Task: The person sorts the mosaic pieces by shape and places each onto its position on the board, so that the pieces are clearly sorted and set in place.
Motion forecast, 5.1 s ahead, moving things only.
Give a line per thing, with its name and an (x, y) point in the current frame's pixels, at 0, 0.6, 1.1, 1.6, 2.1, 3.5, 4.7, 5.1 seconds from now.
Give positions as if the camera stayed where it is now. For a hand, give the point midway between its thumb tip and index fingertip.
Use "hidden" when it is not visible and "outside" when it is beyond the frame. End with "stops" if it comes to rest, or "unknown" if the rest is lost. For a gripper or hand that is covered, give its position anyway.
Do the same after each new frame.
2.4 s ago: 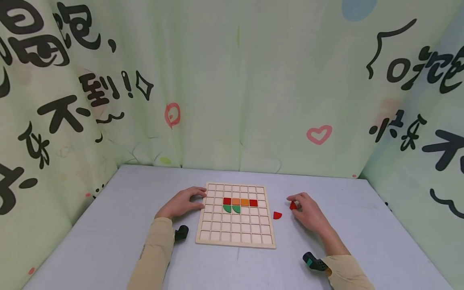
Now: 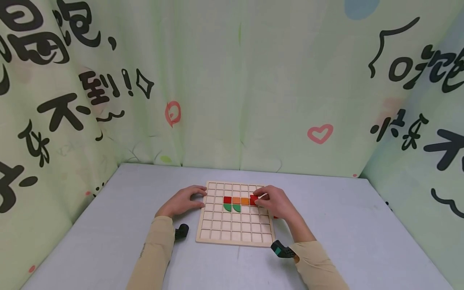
red quarter-circle tile: (254, 198) (245, 208) stops
right hand: (260, 197) (250, 208) (250, 208) (253, 207) (252, 207) (252, 207) (272, 198) (287, 200)

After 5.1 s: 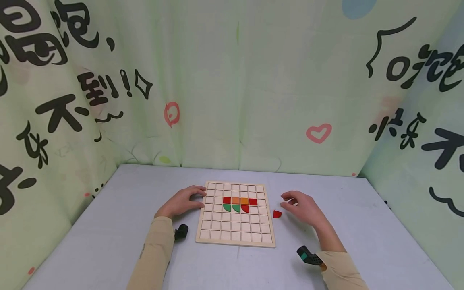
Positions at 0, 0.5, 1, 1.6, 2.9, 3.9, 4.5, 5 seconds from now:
red quarter-circle tile: (277, 214) (277, 214) (277, 214) (277, 214) (277, 214) (277, 214) (288, 207) (284, 211)
right hand: (286, 199) (291, 204) (290, 207) (289, 208) (286, 212) (280, 213) (290, 206) (287, 209)

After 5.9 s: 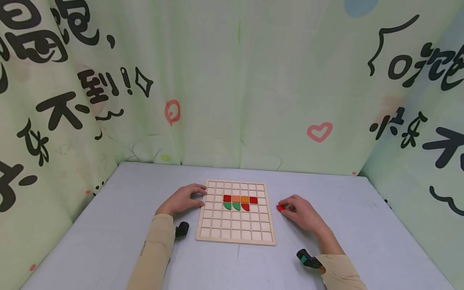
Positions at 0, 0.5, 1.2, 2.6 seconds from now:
red quarter-circle tile: (280, 208) (267, 207) (254, 206) (253, 207)
right hand: (285, 207) (272, 206) (259, 207) (260, 206)

